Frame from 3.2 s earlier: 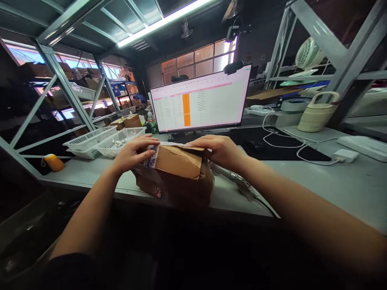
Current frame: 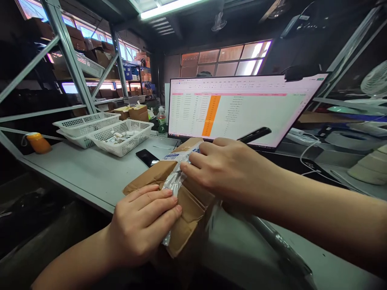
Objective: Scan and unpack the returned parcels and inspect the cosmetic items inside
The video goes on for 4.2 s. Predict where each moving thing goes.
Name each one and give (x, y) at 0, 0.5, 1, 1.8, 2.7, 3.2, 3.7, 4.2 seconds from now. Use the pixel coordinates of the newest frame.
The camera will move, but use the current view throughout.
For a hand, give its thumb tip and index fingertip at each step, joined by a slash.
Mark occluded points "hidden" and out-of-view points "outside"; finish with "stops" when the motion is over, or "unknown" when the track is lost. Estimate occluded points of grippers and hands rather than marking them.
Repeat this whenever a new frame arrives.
taped cardboard box: (175, 203) (187, 203) (187, 202) (189, 201) (188, 215) (195, 211) (191, 197) (189, 191)
slim black knife: (245, 139) (302, 122) (262, 134) hidden hidden hidden (318, 229) (318, 229)
left hand: (171, 220)/(183, 211) (170, 220)/(181, 212) (172, 222)/(182, 212) (168, 216)/(178, 210) (141, 194)/(159, 171) (152, 182)/(171, 171) (142, 137)/(141, 134) (140, 144)/(140, 129)
right hand: (196, 163)/(197, 171) (242, 137)/(229, 141) (207, 154)/(198, 154) (259, 150)/(248, 148) (178, 191)/(175, 165) (180, 196)/(183, 173) (285, 284)/(243, 218) (210, 252)/(197, 228)

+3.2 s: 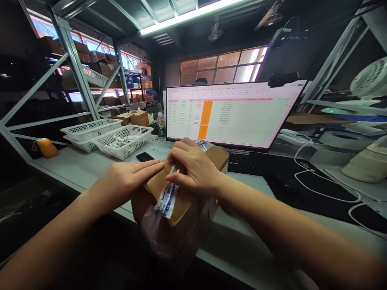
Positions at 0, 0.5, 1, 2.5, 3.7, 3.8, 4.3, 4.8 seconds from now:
taped cardboard box: (180, 197) (179, 187) (177, 182) (196, 196) (193, 215) (187, 208) (142, 154) (143, 189)
stack of flat tan pouches: hidden hidden hidden (211, 174) (203, 187) (199, 184) (157, 143) (157, 162)
left hand: (146, 176)/(163, 167) (140, 139)/(139, 137) (138, 145)/(138, 132) (148, 222)/(176, 203) (160, 247)/(192, 242) (156, 231)/(186, 226) (104, 187)/(127, 177) (103, 203)/(125, 198)
right hand: (165, 181)/(173, 168) (225, 228)/(215, 199) (192, 230)/(183, 212) (262, 151)/(251, 143) (219, 198)/(193, 166) (214, 195)/(192, 168) (167, 150)/(163, 129) (173, 174)/(167, 153)

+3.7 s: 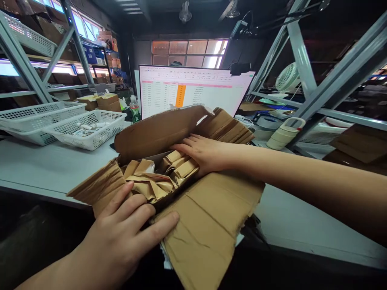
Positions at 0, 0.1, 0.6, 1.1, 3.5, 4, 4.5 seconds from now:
taped cardboard box: (175, 189) (170, 184) (118, 137) (123, 175) hidden hidden (82, 196)
stack of flat tan pouches: (181, 165) (178, 163) (136, 123) (139, 145) (171, 164) (170, 173) (170, 173)
crumpled tan pouch with red strip: hidden hidden hidden hidden (45, 179) (45, 179) (56, 185)
left hand: (147, 224)/(176, 212) (141, 212)/(170, 200) (74, 179)/(103, 164) (74, 199)/(103, 187) unknown
right hand: (194, 173)/(171, 148) (190, 171)/(170, 150) (147, 132)/(140, 109) (154, 157)/(145, 136) (156, 184)/(147, 181) unknown

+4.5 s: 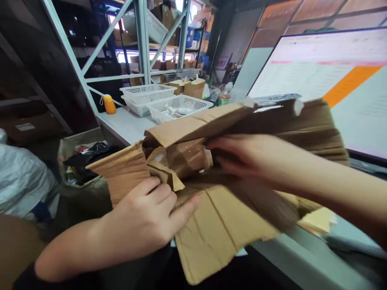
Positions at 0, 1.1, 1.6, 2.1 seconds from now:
crumpled tan pouch with red strip: (187, 159) hidden (300, 178) (311, 188)
left hand: (176, 210)/(198, 196) (175, 214)/(202, 205) unknown

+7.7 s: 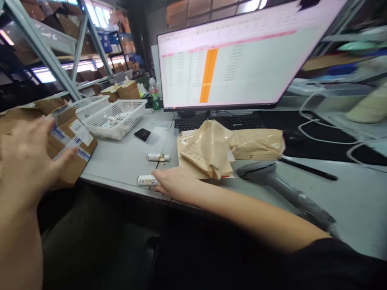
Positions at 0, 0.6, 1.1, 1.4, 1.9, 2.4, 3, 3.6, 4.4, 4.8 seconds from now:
taped cardboard box: (51, 145) (67, 149) stops
crumpled tan pouch with red strip: (207, 147) (207, 147) (207, 147) (207, 147) (211, 146) (207, 189) (218, 204) (215, 221) (222, 235) (219, 226)
small bottle with white cap: (148, 180) (156, 167) (140, 158) (140, 157) (138, 161) stops
left hand: (81, 148)/(62, 118) (164, 168)/(158, 160) (144, 160)/(137, 151) (140, 161)/(137, 151) (205, 150)/(195, 132) unknown
right hand: (155, 187)/(158, 179) (260, 166)/(257, 145) (273, 185)/(275, 164) (261, 186)/(275, 158) (214, 169)/(235, 138) (215, 198)/(254, 161) (234, 239)/(232, 184) (215, 252)/(246, 193) (234, 257)/(240, 203) (232, 237)/(240, 215)

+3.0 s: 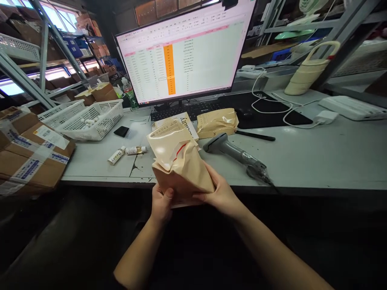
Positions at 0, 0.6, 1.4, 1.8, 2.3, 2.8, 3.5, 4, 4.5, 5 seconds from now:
crumpled tan pouch with red strip: (183, 173) (178, 184) (181, 192) (179, 187) (172, 174) (174, 180) (178, 201) (183, 223) stops
left hand: (174, 187)/(174, 177) (176, 200)/(162, 183) (164, 203)/(158, 187) (160, 184)/(157, 171) (156, 185)/(149, 172) (151, 181)/(145, 168) (170, 205)/(180, 196) (159, 208)/(169, 200) (160, 203)/(168, 200) (169, 219)/(178, 208)
right hand: (191, 193)/(193, 156) (177, 206)/(195, 156) (186, 203)/(193, 165) (185, 189)/(191, 173) (184, 187)/(190, 157) (191, 192)/(196, 169) (190, 214)/(190, 192) (198, 245)/(199, 257) (197, 245)/(201, 259) (200, 248)/(195, 251)

